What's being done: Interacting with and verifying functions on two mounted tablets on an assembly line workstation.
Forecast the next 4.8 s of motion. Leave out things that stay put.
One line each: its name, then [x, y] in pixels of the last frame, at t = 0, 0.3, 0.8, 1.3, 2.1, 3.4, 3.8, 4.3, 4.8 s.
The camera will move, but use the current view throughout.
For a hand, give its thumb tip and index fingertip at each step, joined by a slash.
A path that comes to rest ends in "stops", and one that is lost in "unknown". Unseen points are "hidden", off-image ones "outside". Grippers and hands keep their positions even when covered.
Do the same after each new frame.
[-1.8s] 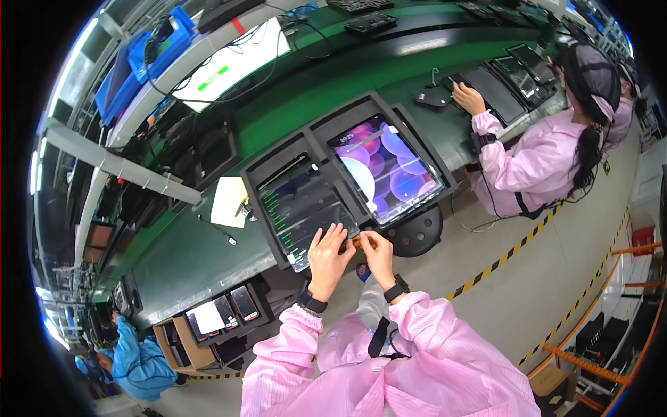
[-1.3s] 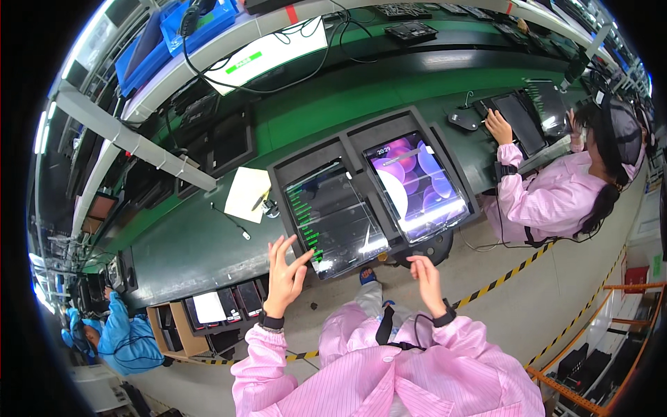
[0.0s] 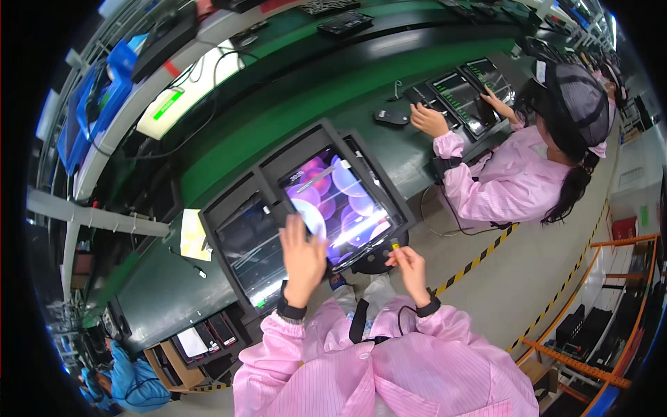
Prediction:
small yellow and silver dongle: [396, 247] [387, 242] [386, 243] [384, 242] [383, 240] [348, 291] hidden hidden hidden
right hand: [397, 249]/[390, 254] [389, 245]/[382, 251] [388, 246]/[382, 252] [386, 243]/[380, 252] [392, 229]/[385, 229] [352, 291]/[344, 288] [340, 287]/[332, 285] [327, 282]/[325, 285] [325, 284]/[323, 288]

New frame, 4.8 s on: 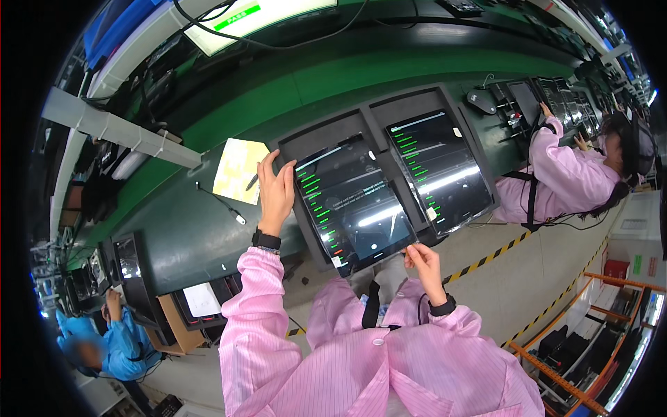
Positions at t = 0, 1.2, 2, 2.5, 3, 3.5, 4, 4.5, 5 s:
small orange-yellow test plug: [404, 251] [377, 297] [336, 274] [348, 284] [357, 287] [322, 197] hidden hidden hidden
small yellow and silver dongle: hidden [383, 285] [410, 252] [409, 248] [404, 247] stops
right hand: [410, 249]/[403, 252] [379, 304]/[377, 299] [410, 260]/[401, 261] [408, 257]/[401, 259] [405, 257]/[398, 260] [403, 256]/[397, 245] [402, 254]/[409, 239] [404, 248]/[411, 235] [399, 254]/[404, 230]

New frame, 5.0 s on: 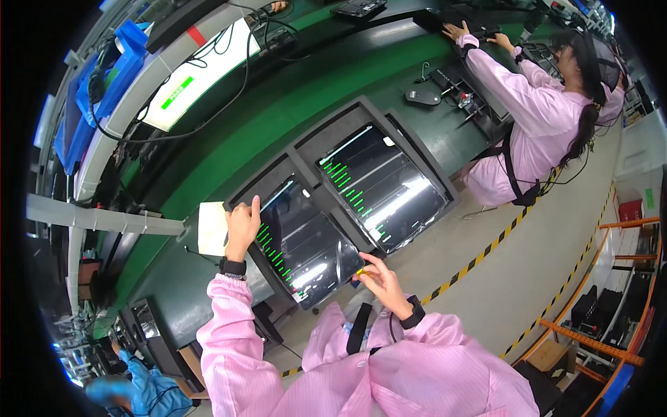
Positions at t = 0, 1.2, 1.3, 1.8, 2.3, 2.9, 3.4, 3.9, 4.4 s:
left hand: [257, 199]/[252, 220] [226, 270]/[228, 253] [227, 279]/[228, 261] [273, 274]/[268, 266] [270, 270]/[268, 266] [268, 267]/[266, 263] [247, 233]/[246, 217] [270, 257]/[271, 240] [314, 270]/[317, 251]
right hand: [361, 278]/[361, 254] [327, 291]/[317, 279] [324, 289]/[316, 279] [439, 153]/[439, 145] [442, 153]/[436, 151] [446, 152]/[439, 151] [436, 165]/[426, 157] [368, 162]/[363, 157] [381, 162]/[374, 157]

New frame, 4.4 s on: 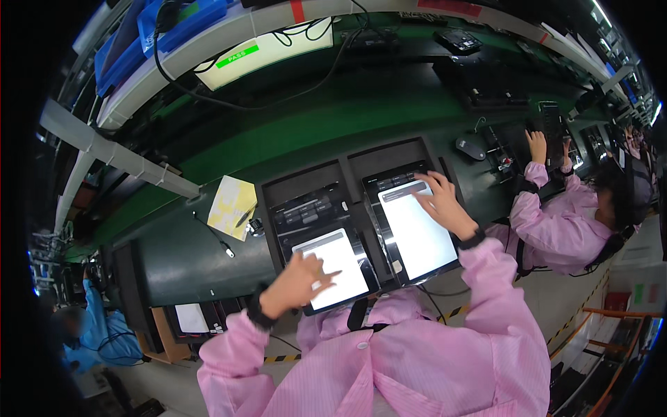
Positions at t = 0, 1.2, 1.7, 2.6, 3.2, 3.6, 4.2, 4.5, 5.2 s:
small orange-yellow test plug: hidden [296, 259] [294, 254] [293, 250] [293, 255] [292, 254] [314, 249] [313, 247] [304, 251]
left hand: [330, 282]/[338, 266] [310, 268]/[315, 250] [309, 261]/[315, 246] [308, 260]/[313, 243] [306, 262]/[311, 249] [307, 259]/[312, 248] [329, 259]/[334, 247] [329, 257]/[335, 243] [319, 259]/[326, 246]
right hand: [422, 201]/[417, 194] [467, 238]/[469, 227] [429, 224]/[422, 216] [414, 203]/[409, 192] [455, 244]/[465, 222] [454, 257]/[460, 225] [465, 243]/[466, 231] [454, 236]/[451, 230] [457, 227]/[453, 225]

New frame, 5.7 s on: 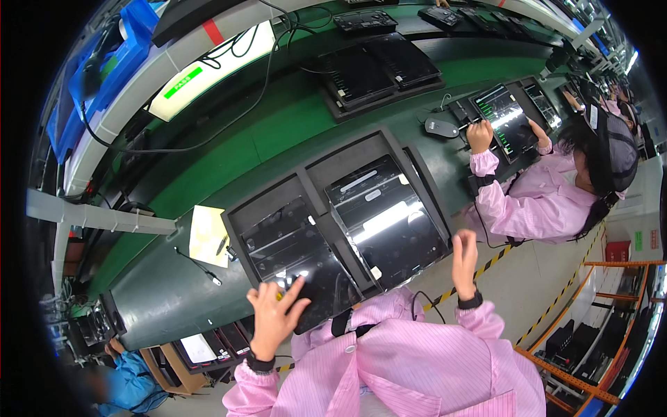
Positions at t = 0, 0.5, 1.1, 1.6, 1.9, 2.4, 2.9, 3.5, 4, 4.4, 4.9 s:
black foam tray with two tablets: [336, 231] [336, 231] [336, 231] [338, 242] [271, 288] [180, 345] [136, 314] stops
black foam tray with two tablets: [380, 73] [380, 73] [380, 73] [380, 73] [380, 73] [380, 73] [380, 73] [380, 73] [380, 73] [306, 112] [301, 122]
small yellow and silver dongle: hidden hidden [455, 200] [464, 193] [434, 188] [172, 265] [226, 332] [456, 246] [417, 92] hidden hidden
left hand: [310, 302]/[304, 277] [341, 309]/[334, 266] [260, 288]/[261, 287] [258, 288]/[275, 288] [206, 328]/[220, 328] [189, 400]/[190, 389] [167, 329]/[158, 324] [240, 271]/[235, 252] [222, 193]/[223, 189] [241, 152]/[245, 165] [232, 160]/[240, 177]
right hand: [455, 239]/[454, 238] [350, 305]/[347, 313] [458, 204]/[454, 212] [466, 192]/[464, 205] [439, 192]/[436, 199] [175, 266]/[180, 274] [226, 339]/[236, 343] [454, 253]/[445, 264] [416, 93]/[410, 101] [381, 91]/[381, 95] [375, 107]/[368, 109]

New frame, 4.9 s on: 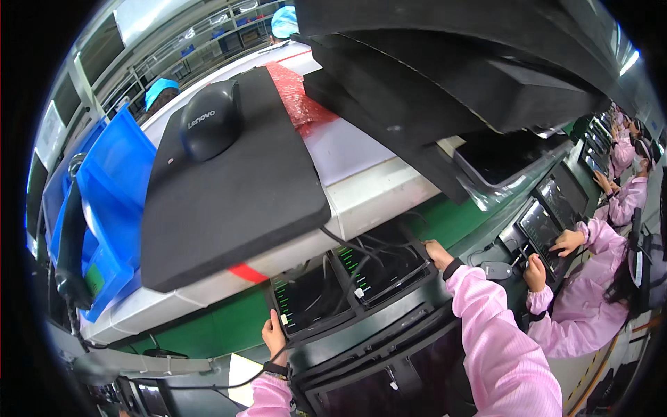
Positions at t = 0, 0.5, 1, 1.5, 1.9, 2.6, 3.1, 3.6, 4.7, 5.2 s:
black foam tray with two tablets: [349, 281] [370, 356] [407, 410] stops
small yellow and silver dongle: hidden hidden [536, 364] outside outside outside hidden hidden outside [485, 406]
left hand: [271, 311]/[280, 327] [277, 416]/outside outside outside outside [347, 388]/[328, 376] [342, 378]/[329, 367] outside outside [488, 408]/[486, 408]
right hand: [421, 244]/[413, 246] [484, 310]/[473, 315] [532, 373]/[520, 376] outside outside outside outside outside [495, 399]/[488, 397] [480, 382]/[472, 383]

